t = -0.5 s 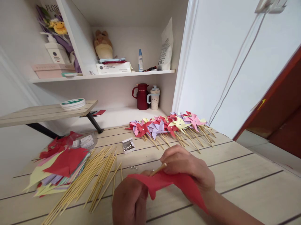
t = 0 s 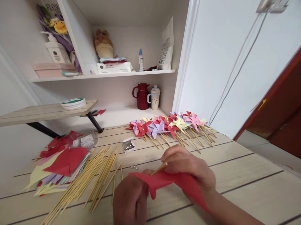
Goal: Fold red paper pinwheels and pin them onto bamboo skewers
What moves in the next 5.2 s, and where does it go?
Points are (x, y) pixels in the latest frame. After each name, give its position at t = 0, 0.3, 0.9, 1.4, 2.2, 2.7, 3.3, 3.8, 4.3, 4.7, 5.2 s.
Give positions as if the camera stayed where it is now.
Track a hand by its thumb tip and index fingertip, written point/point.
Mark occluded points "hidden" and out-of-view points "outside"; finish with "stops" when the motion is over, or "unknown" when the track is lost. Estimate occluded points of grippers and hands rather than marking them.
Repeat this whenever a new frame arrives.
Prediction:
red paper pinwheel: (166, 181) (166, 180) (166, 179) (169, 182) (169, 180) (165, 174) (167, 182) (168, 184) (167, 179) stops
bamboo skewer: (155, 172) (155, 171) (154, 170) (154, 177) (154, 175) (153, 172) (155, 171) (149, 169) (156, 172) stops
left hand: (144, 184)/(156, 177) (145, 182)/(156, 175) (143, 182)/(154, 176) (144, 189)/(152, 174) (143, 187)/(150, 172) (144, 182)/(150, 175) (147, 182)/(152, 197) (148, 173)/(154, 172) (146, 184)/(151, 198) (146, 184)/(152, 192) (146, 182)/(153, 192)
right hand: (174, 176)/(165, 170) (174, 177)/(165, 172) (171, 174)/(164, 172) (172, 176)/(165, 171) (175, 174)/(167, 168) (172, 169)/(166, 164) (173, 176)/(164, 171) (170, 178)/(163, 172) (171, 174)/(163, 169) (171, 173)/(165, 170) (171, 174)/(165, 171)

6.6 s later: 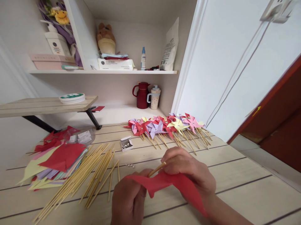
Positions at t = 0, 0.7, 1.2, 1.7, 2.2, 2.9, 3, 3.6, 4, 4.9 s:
red paper pinwheel: (166, 180) (168, 183) (164, 175) (164, 179) (165, 181) (158, 191) (157, 191) (152, 192) (149, 190) (143, 186)
bamboo skewer: (152, 173) (152, 174) (155, 166) (152, 170) (152, 171) (151, 171) (151, 171) (154, 169) (155, 167) hidden
left hand: (145, 182)/(156, 177) (142, 185)/(152, 170) (146, 180)/(147, 197) (147, 181)/(151, 197) (145, 181)/(156, 190) (149, 185)/(157, 175) (151, 184)/(158, 175) unknown
right hand: (171, 174)/(164, 172) (172, 176)/(166, 174) (166, 169)/(164, 170) (165, 174)/(164, 174) (167, 176)/(166, 175) (162, 183)/(157, 188) (162, 183)/(157, 189) (158, 181)/(152, 185) (156, 179)/(149, 182) (147, 179)/(146, 180)

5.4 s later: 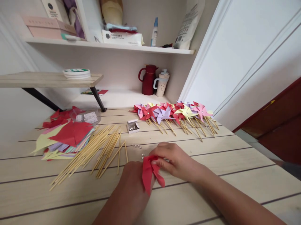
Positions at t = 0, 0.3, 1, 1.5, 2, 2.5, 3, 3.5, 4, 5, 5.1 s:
red paper pinwheel: (150, 170) (149, 160) (173, 121) (181, 115) (190, 112) (187, 113) (177, 118) (175, 121) (173, 121) (172, 127) (173, 126)
bamboo skewer: hidden hidden (159, 151) (162, 152) (169, 153) (173, 176) (140, 175) (136, 173) (145, 156) (149, 141) (150, 138)
right hand: (153, 161)/(151, 165) (156, 153)/(157, 158) (175, 124)/(174, 127) (184, 119)/(184, 123) (193, 116)/(192, 121) (189, 118)/(187, 122) (180, 122)/(180, 126) (176, 125)/(177, 128) (176, 126)/(176, 129) (171, 130)/(172, 129) (170, 131)/(172, 130)

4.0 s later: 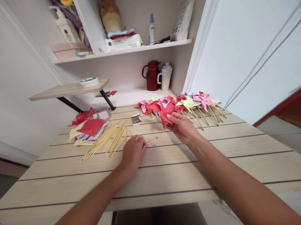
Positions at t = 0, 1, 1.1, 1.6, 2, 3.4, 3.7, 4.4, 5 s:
red paper pinwheel: (165, 111) (163, 116) (164, 115) (182, 102) (180, 101) (180, 103) (184, 98) (153, 118) (151, 124)
bamboo skewer: (147, 143) (149, 131) (150, 128) (153, 132) (154, 133) hidden hidden hidden (130, 127)
bamboo skewer: hidden hidden hidden hidden hidden (163, 121) (150, 107) (140, 125) (141, 131)
left hand: (144, 145)/(144, 147) (149, 137)/(152, 135) (149, 137)/(153, 139) (151, 129)/(154, 131) (152, 130)/(152, 134) (166, 123)/(168, 127) (156, 107)/(159, 110) (142, 124)/(146, 126) (147, 130)/(145, 127)
right hand: (167, 116)/(169, 118) (162, 119)/(164, 118) (161, 120)/(164, 119) (179, 108)/(183, 110) (178, 107)/(181, 109) (179, 108)/(181, 110) (186, 102)/(187, 107) (158, 120)/(158, 118) (153, 123)/(156, 126)

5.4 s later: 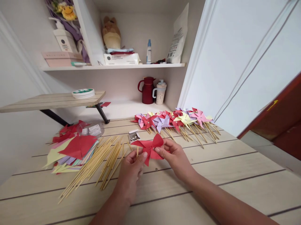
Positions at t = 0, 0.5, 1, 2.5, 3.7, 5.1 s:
red paper pinwheel: (150, 148) (150, 149) (151, 148) (163, 146) (164, 167) (160, 166)
bamboo skewer: (137, 155) (137, 157) (139, 158) (135, 147) (149, 161) (152, 159)
left hand: (148, 151)/(145, 153) (149, 153)/(146, 160) (150, 154)/(143, 166) (139, 149)/(144, 149) (150, 165)/(154, 169) (148, 166)/(147, 179)
right hand: (155, 148)/(156, 149) (154, 149)/(156, 150) (155, 150)/(154, 146) (163, 145)/(164, 144) (168, 162)/(163, 163) (163, 164)/(159, 163)

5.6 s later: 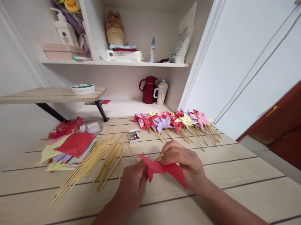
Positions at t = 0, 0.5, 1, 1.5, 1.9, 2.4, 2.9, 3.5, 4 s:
red paper pinwheel: (162, 169) (163, 169) (164, 169) (164, 170) (164, 166) (168, 169) (161, 162) (166, 139) (168, 135)
bamboo skewer: (156, 160) (158, 159) (158, 159) (159, 160) (160, 161) (160, 163) (160, 158) (151, 154) (143, 150)
left hand: (144, 172)/(146, 183) (145, 168)/(148, 181) (144, 169)/(149, 180) (146, 165)/(150, 172) (149, 166)/(151, 167) (147, 167)/(150, 169) (145, 165)/(149, 175) (153, 155)/(154, 166) (145, 152)/(149, 161)
right hand: (164, 167)/(160, 166) (163, 166)/(161, 166) (164, 164)/(161, 164) (163, 168)/(163, 167) (167, 165)/(168, 155) (169, 167)/(165, 164) (164, 158)/(164, 158) (167, 144)/(164, 136) (169, 139)/(167, 132)

